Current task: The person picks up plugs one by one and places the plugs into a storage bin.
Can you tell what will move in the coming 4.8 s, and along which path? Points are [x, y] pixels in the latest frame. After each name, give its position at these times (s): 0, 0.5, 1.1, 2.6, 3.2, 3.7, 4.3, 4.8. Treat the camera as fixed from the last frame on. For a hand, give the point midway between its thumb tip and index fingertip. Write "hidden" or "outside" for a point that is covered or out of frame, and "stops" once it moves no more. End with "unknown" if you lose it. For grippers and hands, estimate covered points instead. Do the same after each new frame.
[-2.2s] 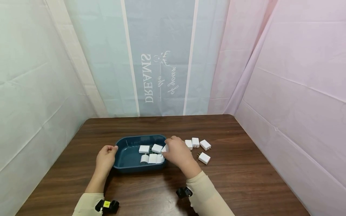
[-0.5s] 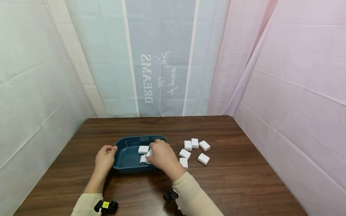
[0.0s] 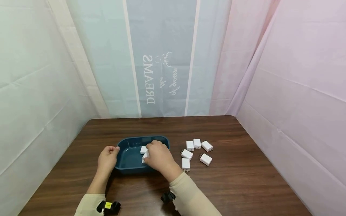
white plug adapter: [146, 156] [142, 157] [141, 159] [133, 159] [135, 160] stops
right hand: [147, 155] [144, 157] [141, 158] [131, 162] [133, 163] stops

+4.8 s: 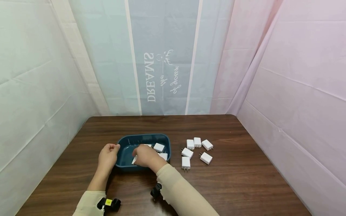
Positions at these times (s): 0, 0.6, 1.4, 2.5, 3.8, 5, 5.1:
right hand: [134, 162] [133, 161] [134, 157] [150, 151] [178, 134] [193, 130] [195, 130]

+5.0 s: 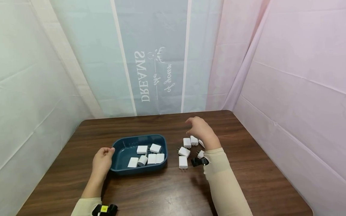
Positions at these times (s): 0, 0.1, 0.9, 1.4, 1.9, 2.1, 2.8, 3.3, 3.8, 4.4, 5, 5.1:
white plug adapter: [194, 140] [194, 140] [194, 140] [194, 140] [193, 140] [193, 140] [193, 140] [194, 139] [193, 136] [190, 134] [185, 134] [184, 134]
right hand: [189, 129] [191, 129] [196, 133] [197, 136] [196, 138] [196, 139] [196, 140] [196, 139] [196, 135] [193, 133] [187, 133] [186, 133]

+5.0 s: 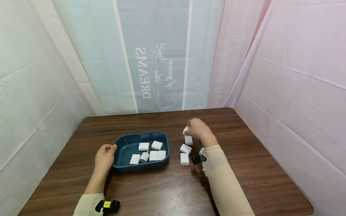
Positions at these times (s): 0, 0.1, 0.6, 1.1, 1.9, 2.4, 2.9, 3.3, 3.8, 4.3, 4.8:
white plug adapter: [186, 130] [185, 130] [179, 129] [171, 130] [155, 135] [143, 139] [136, 142] [133, 143] [130, 144] stops
right hand: [188, 130] [187, 130] [181, 128] [173, 130] [155, 136] [143, 139] [136, 143] [133, 144] [130, 145] stops

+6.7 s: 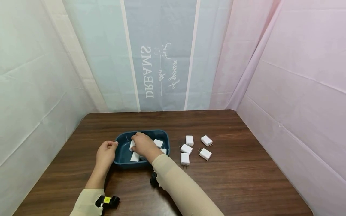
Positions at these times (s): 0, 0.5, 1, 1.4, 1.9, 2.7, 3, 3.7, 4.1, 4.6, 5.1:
right hand: [132, 145] [130, 142] [132, 143] [139, 142] [154, 140] [169, 143] [175, 142] [186, 148] stops

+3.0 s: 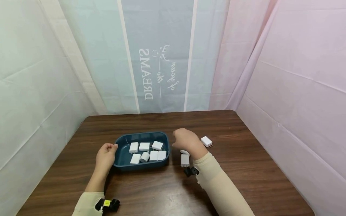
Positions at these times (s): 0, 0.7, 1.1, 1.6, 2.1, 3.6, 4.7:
white plug adapter: [184, 152] [184, 152] [184, 152] hidden hidden [166, 139] [147, 144]
right hand: [175, 143] [185, 149] [185, 149] [184, 148] [185, 148] [171, 144] [151, 151]

